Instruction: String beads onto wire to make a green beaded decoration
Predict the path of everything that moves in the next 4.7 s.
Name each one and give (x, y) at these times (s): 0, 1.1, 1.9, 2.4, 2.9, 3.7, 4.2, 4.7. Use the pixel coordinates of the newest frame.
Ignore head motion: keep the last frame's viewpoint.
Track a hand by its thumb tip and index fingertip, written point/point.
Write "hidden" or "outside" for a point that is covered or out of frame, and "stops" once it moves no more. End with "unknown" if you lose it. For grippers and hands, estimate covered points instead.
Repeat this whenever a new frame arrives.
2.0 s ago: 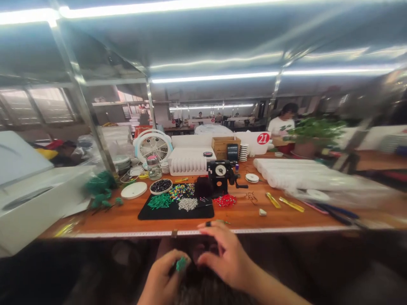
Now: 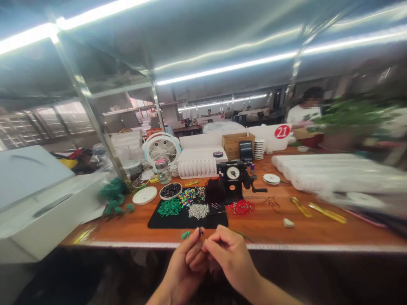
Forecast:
small green beaded piece: (186, 236) (190, 234) (189, 236) (201, 239) (197, 237) (194, 230) (199, 238) (123, 211)
left hand: (198, 230)/(199, 237) (204, 228)/(202, 247) (203, 230)/(200, 245) (212, 244)/(210, 250) (205, 240)/(201, 251) (204, 233)/(200, 244) (209, 241)/(205, 249) (150, 210)/(143, 216)
right hand: (206, 240)/(209, 253) (209, 235)/(213, 250) (208, 243)/(212, 250) (207, 237)/(210, 245) (208, 248)/(209, 257) (206, 245)/(205, 252) (209, 242)/(212, 255) (216, 234)/(219, 244)

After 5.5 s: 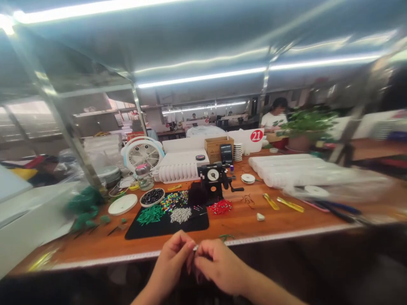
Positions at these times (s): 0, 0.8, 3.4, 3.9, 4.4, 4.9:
pink-handled snips: (315, 206) (315, 206) hidden (311, 198) (216, 240) (219, 235)
left hand: (195, 238)/(190, 250) (176, 239)/(170, 249) unknown
right hand: (196, 257)/(193, 266) (211, 285)/(207, 289) (303, 194)/(304, 197) (317, 206)/(313, 210) (204, 243)/(211, 253) (211, 238)/(213, 246)

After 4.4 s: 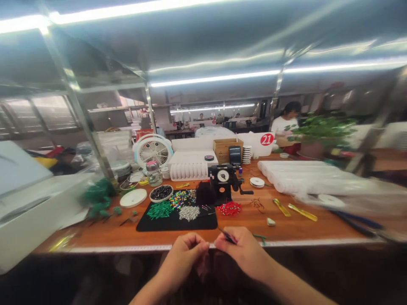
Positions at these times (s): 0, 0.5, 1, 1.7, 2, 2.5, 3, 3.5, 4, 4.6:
pink-handled snips: (229, 237) (232, 233) (209, 253) (275, 199) (283, 211) stops
left hand: (211, 240)/(204, 249) (196, 234)/(198, 237) (200, 240)/(198, 248) (194, 233)/(199, 235) (202, 233)/(202, 235) (147, 186)/(144, 190) (179, 191)/(177, 192) (203, 186)/(200, 186) (201, 179)/(199, 183) (227, 242)/(224, 244)
right hand: (214, 240)/(220, 250) (221, 235)/(223, 244) (213, 242)/(212, 272) (275, 205)/(274, 199) (226, 237)/(224, 214) (216, 233)/(220, 245) (213, 237)/(216, 247) (213, 236)/(214, 244) (214, 234)/(215, 243) (216, 228)/(213, 239)

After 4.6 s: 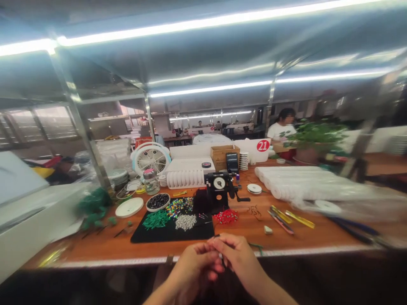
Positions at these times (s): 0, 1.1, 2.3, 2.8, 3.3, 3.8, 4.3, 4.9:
thin dark cord: (213, 243) (217, 247) (207, 246) (208, 246) (210, 245) (212, 247) (214, 249) (209, 255)
left hand: (223, 253)/(221, 255) (217, 252)/(216, 261) (208, 245)/(205, 261) (208, 243)/(204, 260) (211, 243)/(205, 262) (214, 241)/(213, 257) (219, 238)/(220, 248) (220, 247)/(220, 252)
right hand: (211, 238)/(209, 250) (216, 240)/(216, 253) (215, 254)/(215, 267) (215, 254)/(214, 266) (215, 250)/(214, 264) (215, 242)/(220, 261) (218, 241)/(223, 255) (222, 244)/(226, 255)

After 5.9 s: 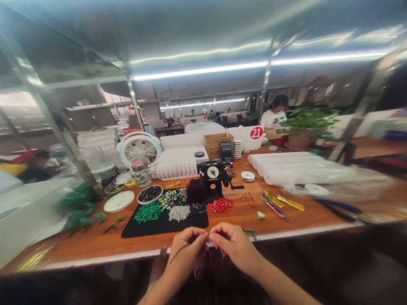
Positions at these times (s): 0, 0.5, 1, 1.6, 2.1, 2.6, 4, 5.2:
thin dark cord: (189, 243) (192, 233) (202, 225) (207, 225) (206, 224) (200, 234) (208, 237) (209, 233)
left hand: (208, 232)/(207, 236) (208, 226)/(207, 229) (215, 224)/(214, 229) (219, 224)/(219, 233) (198, 217)/(200, 219) (189, 229)/(190, 230) (208, 235)/(210, 246) (178, 222)/(179, 225)
right hand: (213, 235)/(214, 240) (218, 231)/(217, 233) (221, 227)/(219, 232) (221, 227)/(218, 235) (221, 234)/(221, 244) (221, 238)/(222, 249) (210, 241)/(210, 248) (214, 237)/(218, 249)

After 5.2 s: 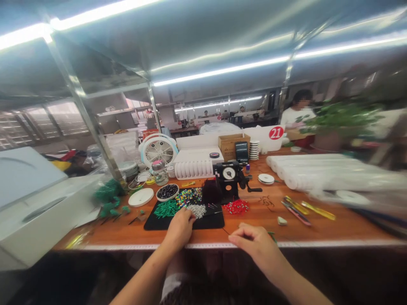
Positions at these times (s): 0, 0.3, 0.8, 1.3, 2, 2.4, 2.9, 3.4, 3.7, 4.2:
thin dark cord: (226, 231) (221, 229) (218, 226) (218, 227) (228, 228) (233, 225) (230, 223) (230, 224) (230, 224) hidden
left hand: (194, 218)/(196, 221) (213, 221)/(212, 225) (216, 224)/(205, 226) (214, 227)/(207, 231) (224, 224)/(220, 223) (226, 223)/(226, 223) (226, 224)/(227, 225) (226, 225)/(227, 225) (225, 226)/(228, 228) (228, 228)/(233, 232)
right hand: (230, 235)/(234, 247) (226, 233)/(229, 244) (220, 232)/(220, 241) (221, 232)/(220, 241) (234, 207)/(234, 215) (241, 204)/(241, 211) (236, 222)/(230, 228) (236, 227)/(230, 229) (236, 226)/(231, 232) (238, 226)/(236, 231)

